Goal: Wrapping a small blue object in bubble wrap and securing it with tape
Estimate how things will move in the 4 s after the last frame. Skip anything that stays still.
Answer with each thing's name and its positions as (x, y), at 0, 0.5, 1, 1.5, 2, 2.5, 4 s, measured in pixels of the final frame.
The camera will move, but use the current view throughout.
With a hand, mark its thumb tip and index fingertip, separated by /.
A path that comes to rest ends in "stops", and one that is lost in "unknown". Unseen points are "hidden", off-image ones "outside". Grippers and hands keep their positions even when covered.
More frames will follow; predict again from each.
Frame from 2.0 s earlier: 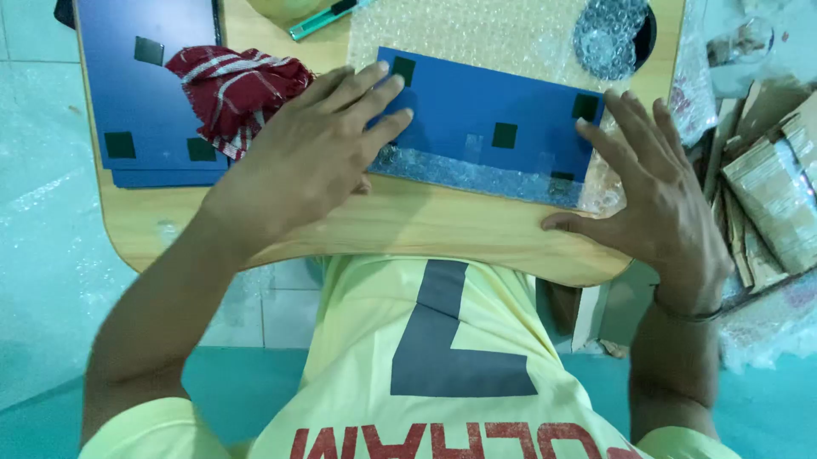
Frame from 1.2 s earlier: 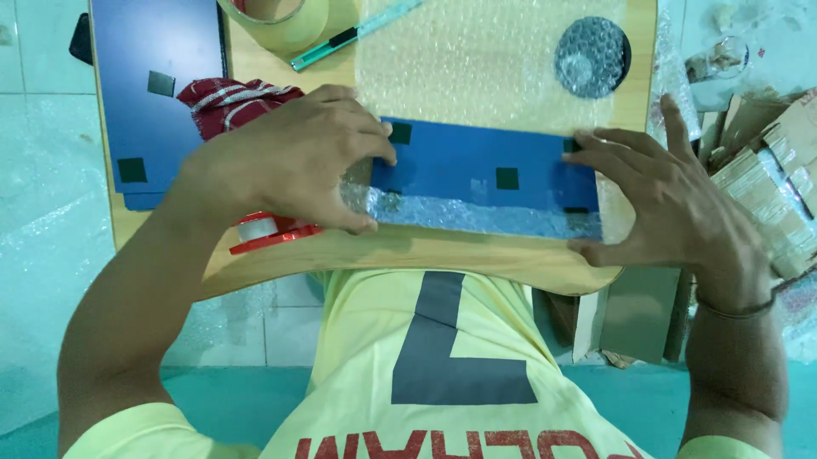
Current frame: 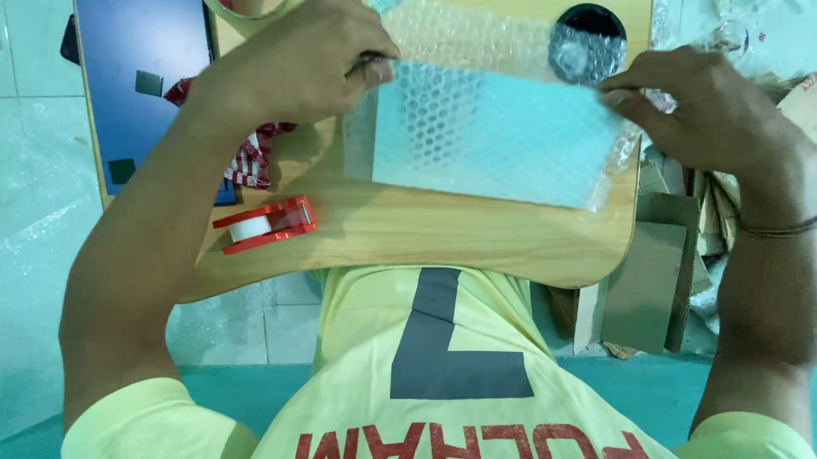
blue-backed rectangular mirror: (493, 134) (478, 170) (477, 173) (477, 173) (476, 185) (480, 190) (481, 184)
bubble wrap sheet: (492, 108) (480, 141) (477, 145) (477, 169) (473, 184) (477, 189) (482, 182)
red tape dispenser: (266, 224) (266, 224) (266, 224) (266, 224) (266, 224) (266, 224) (347, 219)
left hand: (391, 73)/(389, 68) (392, 119)/(392, 103) (389, 122)/(427, 30) (367, 106)/(388, 111) (371, 134)/(395, 133) (378, 175)/(383, 175) (357, 257)/(363, 174)
right hand: (613, 104)/(604, 87) (586, 141)/(576, 114) (544, 159)/(568, 44) (570, 142)/(558, 120) (566, 184)/(556, 145) (535, 240)/(542, 158) (453, 261)/(447, 174)

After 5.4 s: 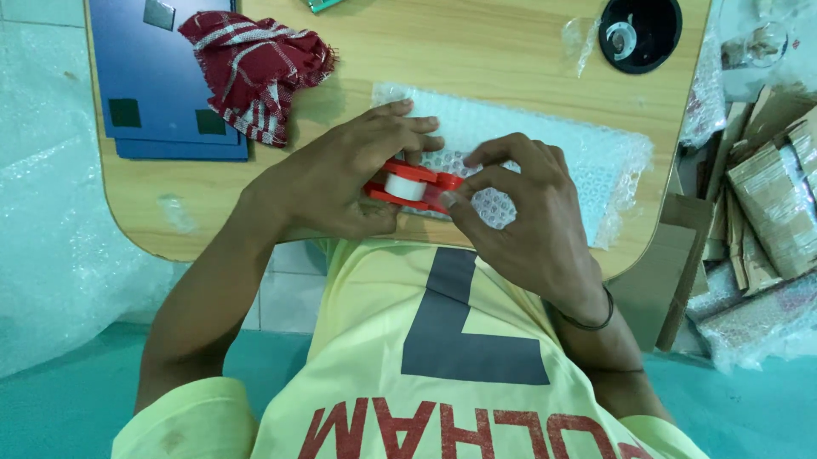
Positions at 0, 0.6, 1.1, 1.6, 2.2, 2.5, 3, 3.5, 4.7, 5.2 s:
red tape dispenser: (415, 187) (430, 194) stops
left hand: (413, 223)/(429, 157) (408, 220)/(439, 149) (409, 220)/(442, 146) (403, 219)/(415, 167) (402, 217)/(429, 161) (405, 218)/(412, 172) (407, 226)/(424, 165) (399, 212)/(420, 164) (404, 219)/(434, 155) (407, 232)/(436, 151)
right hand: (451, 201)/(462, 199) (493, 217)/(509, 226) (496, 213)/(505, 229) (486, 204)/(495, 223) (483, 204)/(492, 219) (481, 203)/(489, 216) (489, 216)/(499, 227) (479, 205)/(488, 228) (480, 205)/(482, 213) (516, 213)/(510, 212)

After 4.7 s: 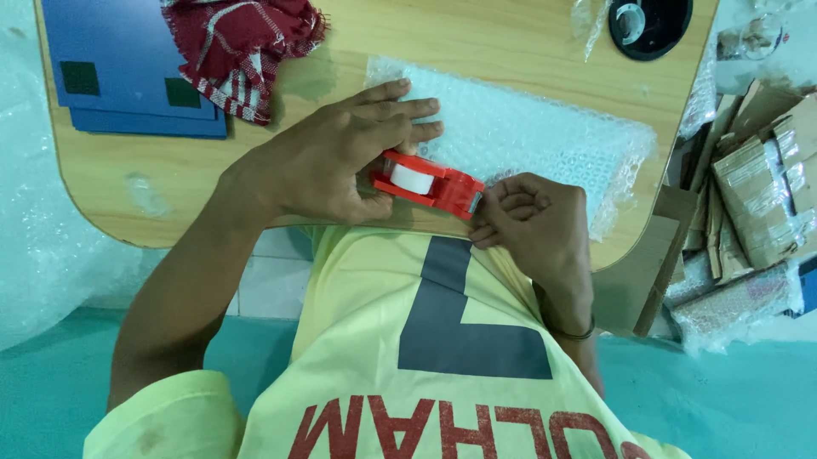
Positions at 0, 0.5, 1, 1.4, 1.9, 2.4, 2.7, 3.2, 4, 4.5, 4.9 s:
red tape dispenser: (428, 185) (428, 183) (329, 165) (235, 162) stops
piece of clear tape: hidden (499, 208) (521, 209) (497, 217) (460, 236) (446, 228) (404, 174) (429, 152) (433, 156) stops
left hand: (400, 207)/(434, 140) (404, 221)/(437, 137) (306, 206)/(303, 125) (235, 219)/(187, 131) (459, 253)/(451, 215) (447, 231)/(422, 224) (396, 179)/(390, 179) (417, 245)/(422, 143) (400, 214)/(423, 151) (400, 216)/(422, 154) (427, 213)/(424, 186)
right hand: (478, 195)/(480, 203) (515, 204)/(509, 203) (521, 234)/(525, 216) (498, 213)/(493, 209) (455, 245)/(468, 190) (454, 240)/(485, 183) (472, 178)/(523, 122) (424, 173)/(442, 123) (414, 177)/(443, 125) (415, 172)/(424, 124) (421, 174)/(428, 122)

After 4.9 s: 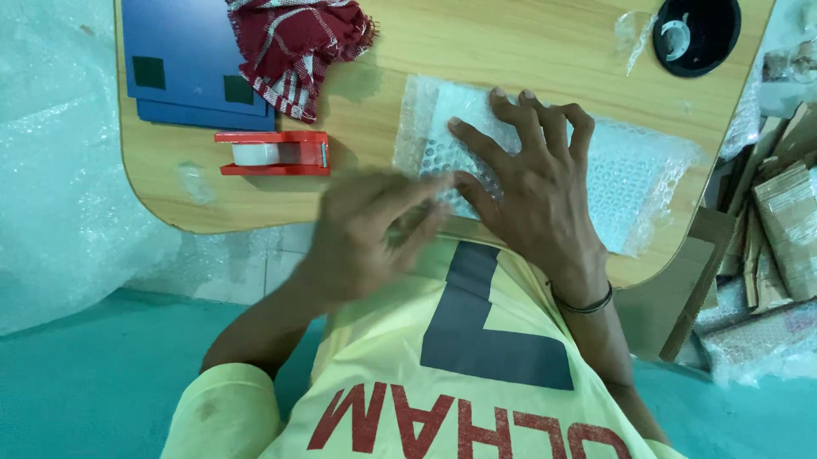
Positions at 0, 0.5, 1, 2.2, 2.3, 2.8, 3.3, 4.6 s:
red tape dispenser: (273, 153) (273, 153) (273, 153) (277, 152) (291, 154) (459, 206) (467, 198) (444, 203)
left hand: (450, 211)/(448, 184) (422, 153)/(436, 145) (428, 170)/(424, 160) (287, 181)/(280, 120) (296, 181)/(290, 118) (470, 236)/(475, 173) (481, 228)/(487, 168) (446, 216)/(460, 173)
right hand: (446, 173)/(455, 124) (445, 171)/(453, 123) (443, 173)/(460, 117) (600, 175)/(579, 165) (606, 181)/(587, 176) (535, 224)/(542, 204) (477, 229)/(498, 198) (503, 231)/(506, 234)

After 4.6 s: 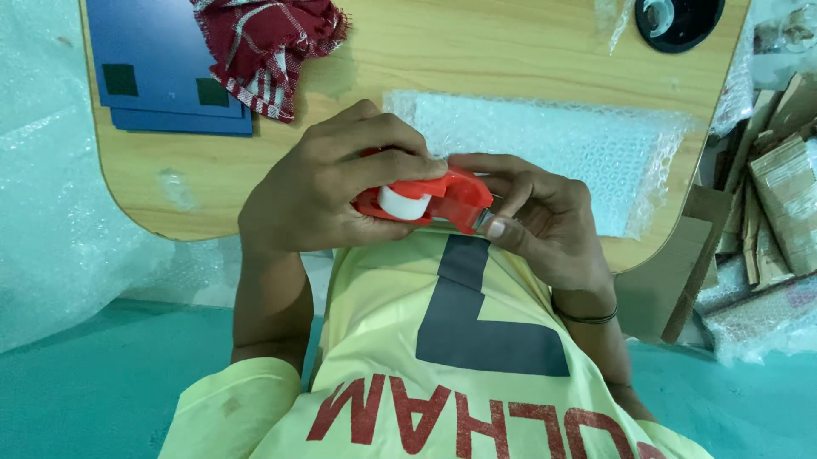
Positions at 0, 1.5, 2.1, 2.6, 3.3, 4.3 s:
red tape dispenser: (424, 199) (431, 225) (273, 159) (275, 173) (288, 188) (288, 188)
piece of clear tape: hidden (504, 219) (504, 207) (509, 232) (508, 260) (511, 139)
left hand: (431, 211)/(440, 167) (439, 258)/(456, 193) (292, 178)/(262, 116) (299, 205)/(248, 111) (506, 236)/(502, 250) (500, 142)/(502, 150)
right hand: (487, 224)/(491, 226) (494, 219)/(504, 220) (506, 216)/(496, 203) (512, 239)/(606, 125) (509, 272)/(531, 130) (495, 206)/(528, 148)

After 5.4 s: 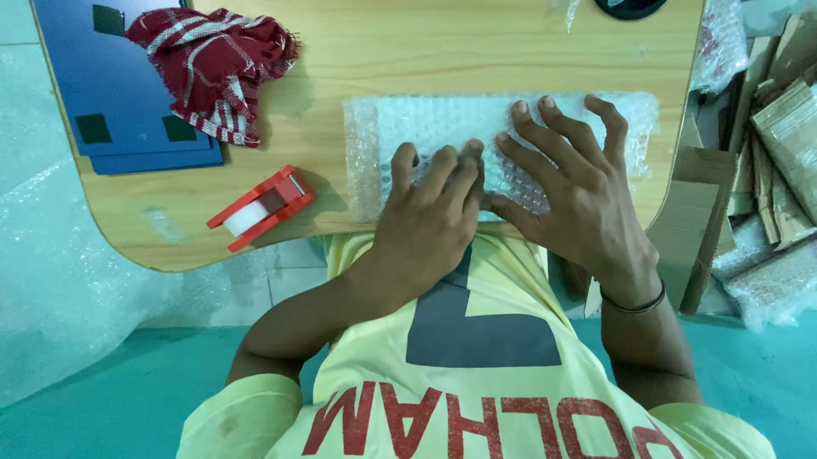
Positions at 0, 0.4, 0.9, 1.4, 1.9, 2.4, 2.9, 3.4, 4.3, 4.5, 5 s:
red tape dispenser: (262, 208) (262, 208) (262, 208) (262, 208) (262, 208) (270, 203) (417, 188) (433, 189) (416, 196) (418, 198) (430, 205)
left hand: (473, 190)/(469, 169) (464, 194)/(477, 165) (460, 186)/(490, 132) (392, 214)/(373, 146) (277, 252)/(220, 174) (273, 226)/(246, 176) (412, 211)/(414, 159) (396, 193)/(435, 165) (407, 225)/(406, 165) (406, 229)/(407, 166) (418, 222)/(420, 173)
right hand: (478, 197)/(498, 137) (478, 202)/(500, 141) (476, 200)/(500, 145) (481, 207)/(522, 131) (582, 142)/(585, 138) (644, 152)/(617, 146) (502, 201)/(536, 209) (451, 209)/(476, 197) (495, 225)/(508, 228) (498, 229)/(508, 227) (499, 226)/(511, 220)

